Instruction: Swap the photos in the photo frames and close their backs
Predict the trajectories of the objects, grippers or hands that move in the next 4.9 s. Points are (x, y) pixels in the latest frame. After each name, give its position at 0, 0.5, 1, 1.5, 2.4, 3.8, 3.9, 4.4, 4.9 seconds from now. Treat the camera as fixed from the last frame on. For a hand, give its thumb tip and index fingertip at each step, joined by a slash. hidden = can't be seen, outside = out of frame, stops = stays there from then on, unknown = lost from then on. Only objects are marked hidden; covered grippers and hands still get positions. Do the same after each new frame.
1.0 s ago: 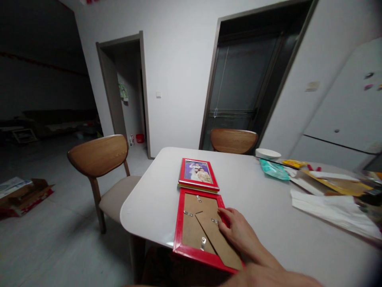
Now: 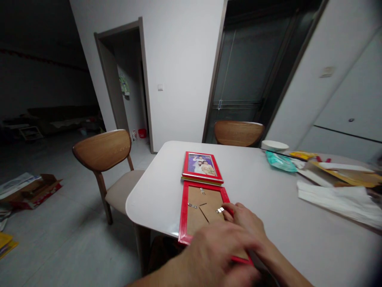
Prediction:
red photo frame: (208, 217) (208, 217) (208, 217) (208, 217) (208, 217) (230, 219) (228, 220) (232, 224) (231, 224)
brown backing board with stand: (207, 212) (207, 212) (207, 212) (207, 212) (215, 216) (167, 208) stops
photo of couple in red dress and dark suit: hidden hidden hidden hidden hidden (226, 211) (223, 209) (196, 207) (202, 213)
left hand: (236, 269)/(246, 249) (188, 220)/(188, 203) (186, 220)/(189, 203) (187, 221)/(189, 205) (193, 222)/(192, 206) (232, 248)/(222, 211) (248, 249)/(240, 214) (181, 215)/(183, 202) (186, 225)/(189, 210)
right hand: (226, 209)/(223, 207) (207, 234)/(202, 235) (192, 206)/(191, 205) (201, 194)/(199, 194) (219, 222)/(215, 210) (245, 201)/(245, 189) (244, 201)/(243, 187) (249, 209)/(247, 202) (243, 208)/(241, 199)

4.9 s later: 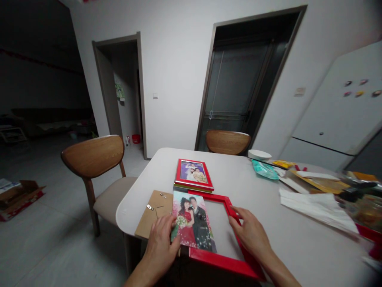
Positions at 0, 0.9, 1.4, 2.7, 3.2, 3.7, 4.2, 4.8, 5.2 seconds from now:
brown backing board with stand: (155, 212) (155, 212) (155, 212) (155, 212) (161, 214) (159, 211) (159, 203) (167, 208) (183, 219)
photo of couple in red dress and dark suit: (192, 221) (190, 199) (208, 212) (212, 226) (215, 226) (215, 226) (215, 226) hidden hidden
white paper sheet: hidden hidden hidden hidden hidden (177, 209) (173, 211) (214, 228) (214, 227)
left hand: (177, 234)/(180, 218) (187, 226)/(196, 205) (198, 223)/(192, 205) (210, 271)/(209, 240) (145, 239)/(150, 221) (147, 228)/(150, 215) (145, 224)/(147, 213) (148, 227)/(152, 214) (159, 238)/(164, 223)
right hand: (231, 215)/(229, 206) (201, 201)/(194, 191) (221, 210)/(218, 198) (224, 219)/(226, 217) (163, 238)/(168, 220) (177, 213)/(176, 204) (181, 207)/(178, 205) (227, 215)/(220, 214) (221, 214)/(218, 215)

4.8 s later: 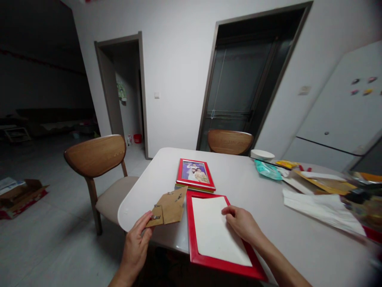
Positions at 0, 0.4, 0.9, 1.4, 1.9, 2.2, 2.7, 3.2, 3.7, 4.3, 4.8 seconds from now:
brown backing board with stand: (169, 207) (185, 219) (211, 225) (216, 225) (214, 222) stops
white paper sheet: (216, 229) (216, 227) (219, 203) hidden hidden hidden hidden hidden hidden hidden hidden
left hand: (150, 226)/(153, 214) (160, 237)/(166, 222) (196, 248)/(201, 229) (216, 259)/(214, 236) (218, 269)/(214, 248) (213, 266)/(209, 247) (212, 266)/(208, 247) (211, 264)/(208, 242) (209, 265)/(207, 244) (209, 267)/(204, 246) (208, 268)/(205, 242)
right hand: (229, 215)/(222, 214) (223, 214)/(220, 216) (229, 251)/(225, 223) (236, 243)/(227, 228) (226, 235)/(221, 225) (220, 252)/(211, 243) (227, 235)/(219, 225) (227, 221)/(226, 223) (208, 218)/(201, 213) (199, 216)/(193, 215) (204, 199)/(203, 201)

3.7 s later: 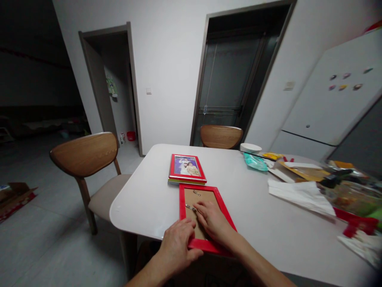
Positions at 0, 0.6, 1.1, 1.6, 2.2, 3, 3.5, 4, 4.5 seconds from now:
red photo frame: (204, 218) (204, 218) (204, 218) (204, 222) (226, 210) (252, 212) (254, 216) stops
brown backing board with stand: (202, 214) (202, 214) (202, 214) (202, 220) (228, 207) hidden hidden hidden hidden
red photo frame: (187, 167) (187, 167) (187, 167) (187, 167) (187, 167) (187, 167) (188, 166) (199, 171) (204, 212)
purple wedding photo with cream paper insert: (187, 166) (187, 166) (187, 166) (187, 166) (187, 166) (187, 166) (188, 166) (198, 170) hidden
left hand: (199, 254)/(197, 235) (199, 257)/(195, 237) (199, 258)/(196, 233) (203, 263)/(199, 236) (225, 250)/(215, 219) (237, 233)/(238, 217) (180, 183)/(177, 171) (192, 188)/(190, 181) (197, 201)/(196, 187)
right hand: (199, 211)/(192, 207) (191, 210)/(185, 209) (195, 193)/(194, 195) (201, 188)/(200, 192) unknown

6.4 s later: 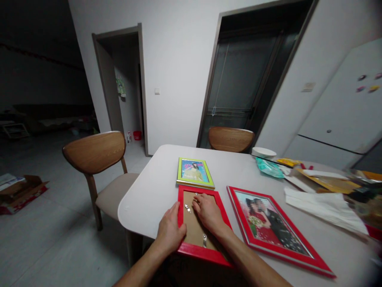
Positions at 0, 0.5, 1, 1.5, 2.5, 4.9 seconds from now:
red photo frame: (204, 222) (204, 222) (204, 222) (205, 224) (207, 227) (215, 227)
brown backing board with stand: (202, 222) (202, 222) (202, 222) (203, 220) (163, 214) (163, 210)
left hand: (182, 224)/(179, 202) (182, 224)/(181, 201) (182, 225)/(182, 202) (188, 224)/(185, 208) (149, 209)/(147, 200) unknown
right hand: (195, 201)/(194, 201) (200, 205)/(197, 195) (205, 237)/(198, 233) (213, 227)/(206, 212) (226, 217)/(224, 199) (223, 243)/(216, 226)

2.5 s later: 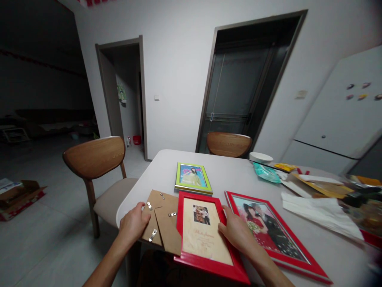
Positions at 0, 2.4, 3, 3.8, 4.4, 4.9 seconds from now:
red photo frame: (206, 234) (214, 234) stops
purple wedding photo with cream paper insert: (204, 230) hidden (194, 218) (210, 221) (210, 224) (208, 225)
right hand: (225, 223)/(222, 205) (220, 248)/(213, 232) (199, 212)/(192, 203) (224, 214)/(221, 208) (222, 211)/(215, 202) (219, 216)/(218, 213)

